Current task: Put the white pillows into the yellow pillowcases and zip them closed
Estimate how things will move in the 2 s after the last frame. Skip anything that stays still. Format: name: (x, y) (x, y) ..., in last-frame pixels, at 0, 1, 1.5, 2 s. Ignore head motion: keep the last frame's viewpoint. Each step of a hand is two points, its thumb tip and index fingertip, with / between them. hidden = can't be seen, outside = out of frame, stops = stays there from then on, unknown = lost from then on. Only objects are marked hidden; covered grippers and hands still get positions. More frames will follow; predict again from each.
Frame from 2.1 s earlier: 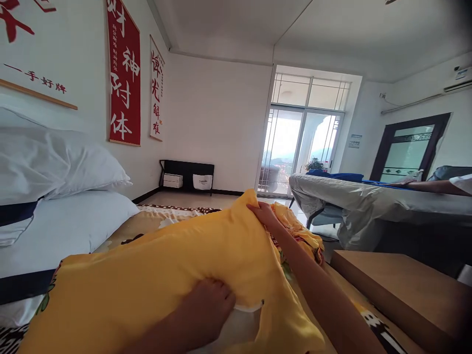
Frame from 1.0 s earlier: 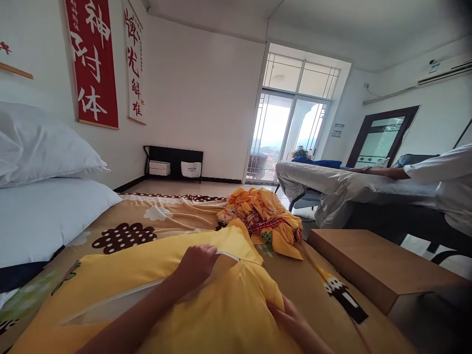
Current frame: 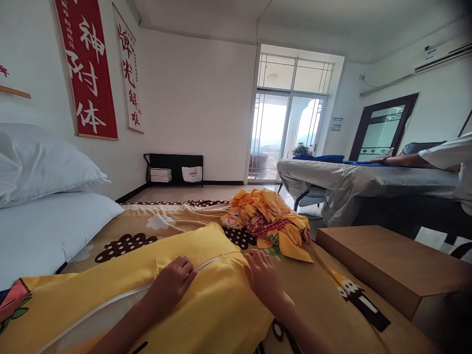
pillow in yellow pillowcase: (147, 293) (115, 324) (98, 346) (111, 336)
right hand: (250, 265)/(244, 259) outside (281, 347)/outside (277, 351)/outside

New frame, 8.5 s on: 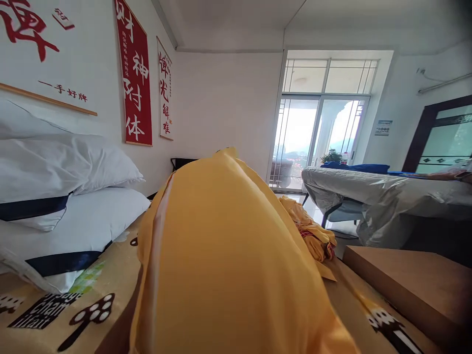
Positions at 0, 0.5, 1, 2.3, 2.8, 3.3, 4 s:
pillow in yellow pillowcase: hidden (178, 252) (161, 256) (176, 284) (179, 265) (170, 267) (173, 264)

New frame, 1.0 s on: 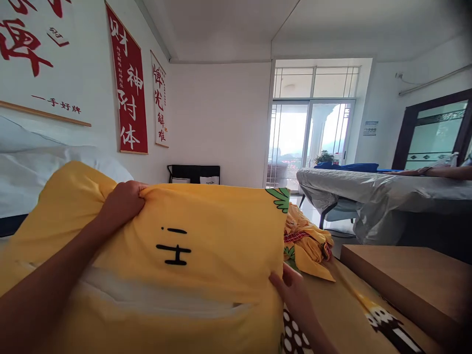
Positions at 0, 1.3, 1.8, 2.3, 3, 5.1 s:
pillow in yellow pillowcase: (155, 265) (172, 295) (175, 274) (166, 277) (169, 274) (197, 268)
left hand: (141, 203)/(146, 204) (208, 295)/(214, 291) (246, 266)/(249, 267) (251, 243)/(252, 237) (251, 245)/(248, 238) unknown
right hand: (267, 268)/(260, 264) (242, 245)/(233, 241) (249, 248)/(236, 241) (249, 243)/(239, 238) (249, 245)/(239, 241) (244, 242)/(241, 242)

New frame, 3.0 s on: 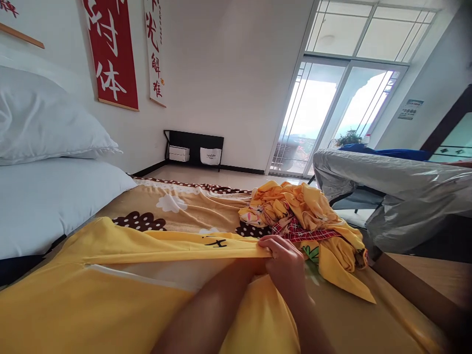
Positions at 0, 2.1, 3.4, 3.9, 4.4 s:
pillow in yellow pillowcase: (140, 295) (186, 306) (193, 289) (153, 317) outside

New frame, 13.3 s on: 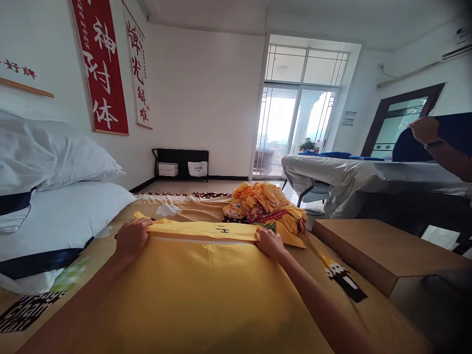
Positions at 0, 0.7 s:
pillow in yellow pillowcase: (199, 290) (191, 266)
right hand: (259, 240)/(257, 234) (261, 208)/(251, 194)

